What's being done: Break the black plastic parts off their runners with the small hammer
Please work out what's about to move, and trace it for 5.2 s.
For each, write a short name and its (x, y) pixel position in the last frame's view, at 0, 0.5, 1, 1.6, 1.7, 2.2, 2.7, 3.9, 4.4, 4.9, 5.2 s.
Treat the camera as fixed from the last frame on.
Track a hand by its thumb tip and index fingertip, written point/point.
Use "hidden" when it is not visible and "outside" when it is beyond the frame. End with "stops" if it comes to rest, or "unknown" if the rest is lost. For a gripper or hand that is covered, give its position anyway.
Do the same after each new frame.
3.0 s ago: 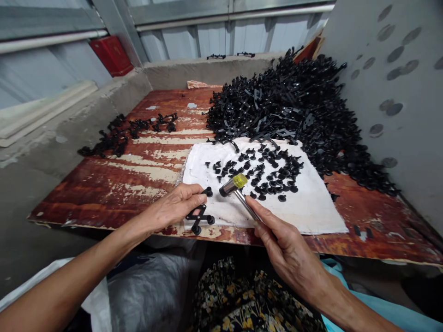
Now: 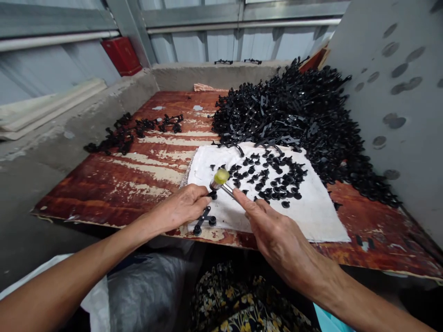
small hammer with yellow tip: (233, 193) (231, 192) (245, 200) (234, 191) (243, 187) (239, 191) (241, 190) (263, 216) (286, 212) stops
black plastic cross-shaped runner: (204, 214) (203, 214) (200, 212) (196, 208) (198, 208) (199, 209) (199, 210) (236, 219) (229, 203) stops
left hand: (211, 199)/(202, 209) (210, 200)/(200, 209) (209, 199)/(197, 206) (207, 196)/(201, 204) (207, 195)/(200, 204) (209, 196)/(200, 205) (207, 197)/(200, 205) (242, 210)/(231, 220) (233, 192)/(222, 201) stops
right hand: (257, 217)/(233, 185) (261, 221)/(232, 186) (259, 220)/(241, 193) (260, 219)/(235, 186) (263, 220)/(240, 181) (264, 222)/(238, 184) (262, 222)/(233, 188) (249, 223)/(250, 234) (274, 215)/(269, 227) stops

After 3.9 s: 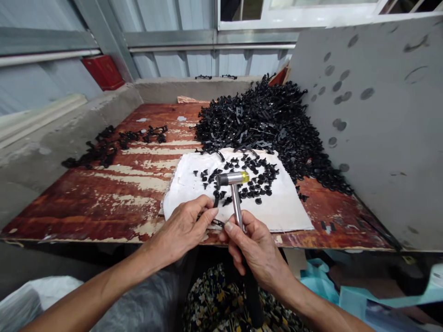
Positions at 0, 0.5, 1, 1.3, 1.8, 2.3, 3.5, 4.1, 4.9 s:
small hammer with yellow tip: (238, 212) (258, 207) (258, 208) (258, 208) (257, 207) (257, 207) (249, 208) (242, 183) (233, 188)
black plastic cross-shaped runner: (215, 218) (210, 204) stops
left hand: (220, 209)/(212, 220) (213, 194)/(205, 204) (216, 194)/(206, 204) (216, 194)/(206, 204) (216, 194)/(207, 205) (215, 194)/(207, 204) (213, 195)/(205, 204) (211, 195)/(204, 203) (213, 197)/(205, 205)
right hand: (225, 219)/(228, 230) (247, 210)/(245, 223) (247, 212)/(247, 224) (247, 213)/(246, 225) (247, 212)/(246, 225) (247, 211)/(245, 225) (249, 214)/(240, 204) (257, 211)/(237, 179) (258, 215)/(233, 185)

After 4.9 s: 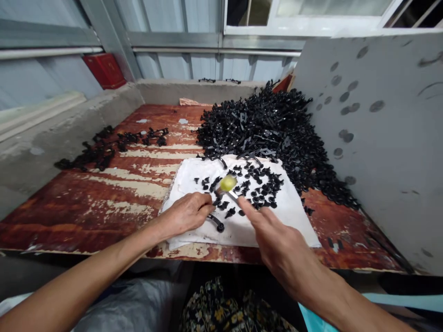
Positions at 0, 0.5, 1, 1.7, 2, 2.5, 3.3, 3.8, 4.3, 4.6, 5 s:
small hammer with yellow tip: (237, 200) (289, 208) (287, 208) (286, 209) (287, 210) (288, 209) (286, 208) stops
black plastic cross-shaped runner: (211, 217) (156, 128) hidden hidden hidden hidden hidden hidden hidden hidden hidden
black plastic cross-shaped runner: (221, 160) (221, 160) (216, 176) (205, 216) (217, 218) (210, 221) (209, 208) (205, 194) (202, 198) (196, 203) (195, 207)
left hand: (215, 209)/(206, 217) (161, 132)/(161, 135) unknown
right hand: (263, 231)/(238, 197) (291, 206)/(282, 191) (290, 206)/(280, 192) (286, 210)/(282, 192) (287, 210)/(282, 193) (289, 210)/(282, 193) (287, 209)/(280, 192) stops

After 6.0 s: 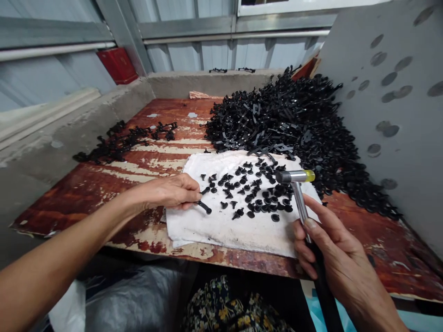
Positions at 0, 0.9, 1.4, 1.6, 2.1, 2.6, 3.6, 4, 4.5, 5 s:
small hammer with yellow tip: (303, 212) (301, 212) (301, 212) (301, 213) (301, 213) (293, 215) (219, 184) (212, 199) (230, 189) (232, 188)
black plastic cross-shaped runner: (199, 200) (186, 209) (186, 210) (186, 210) (187, 211) (186, 212) (186, 212) (187, 213) (186, 198) (188, 193)
left hand: (205, 202)/(186, 207) (195, 209)/(174, 218) (195, 211)/(175, 219) (195, 211)/(175, 219) (195, 210)/(175, 219) (195, 212)/(174, 220) (190, 211)/(174, 220) (194, 212)/(176, 221) (199, 191)/(193, 193) (199, 187)/(194, 190)
right hand: (305, 218)/(299, 196) (296, 218)/(298, 194) (297, 218)/(299, 194) (298, 219)/(300, 194) (298, 218)/(300, 195) (290, 225)/(286, 200) (240, 218)/(211, 189) (242, 221)/(213, 195) (259, 213)/(233, 189) (261, 212)/(234, 188)

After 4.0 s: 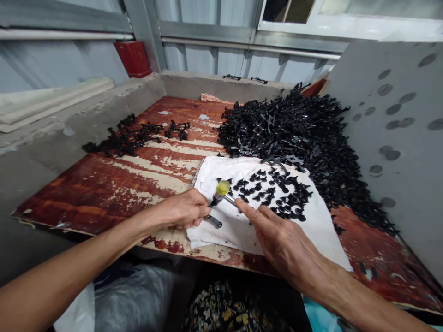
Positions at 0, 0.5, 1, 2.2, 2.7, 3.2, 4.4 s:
small hammer with yellow tip: (234, 202) (248, 194) (251, 193) (251, 189) (246, 190) (246, 191) (263, 180)
black plastic cross-shaped runner: (208, 214) (208, 199) (209, 194) (211, 194) (209, 196) (212, 202) (210, 199)
left hand: (214, 213)/(198, 221) (221, 193)/(216, 195) (218, 189)/(216, 192) (216, 191)/(216, 193) (217, 193)/(217, 194) (218, 196)/(215, 197) (219, 194)/(220, 198)
right hand: (264, 226)/(236, 198) (276, 219)/(251, 193) (279, 218)/(252, 193) (274, 209)/(252, 188) (273, 213)/(247, 189) (273, 214)/(247, 190) (279, 207)/(258, 184)

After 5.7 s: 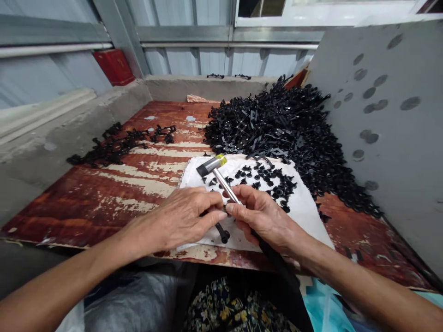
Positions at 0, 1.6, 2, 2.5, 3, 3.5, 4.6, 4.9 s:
small hammer with yellow tip: (232, 196) (232, 184) (253, 202) (255, 206) (255, 207) (232, 185) (219, 180) (225, 175)
black plastic cross-shaped runner: (219, 219) (187, 209) (190, 197) (193, 196) (192, 196) (190, 195) stops
left hand: (223, 213)/(219, 216) (198, 192)/(193, 204) (200, 186)/(196, 193) (201, 186)/(199, 192) (202, 187)/(199, 194) (201, 189)/(196, 193) stops
right hand: (224, 203)/(227, 200) (236, 195)/(224, 179) (254, 212)/(247, 195) (259, 217)/(250, 201) (261, 220)/(250, 200) (245, 200)/(229, 178) (244, 200)/(222, 176) (245, 202)/(223, 176)

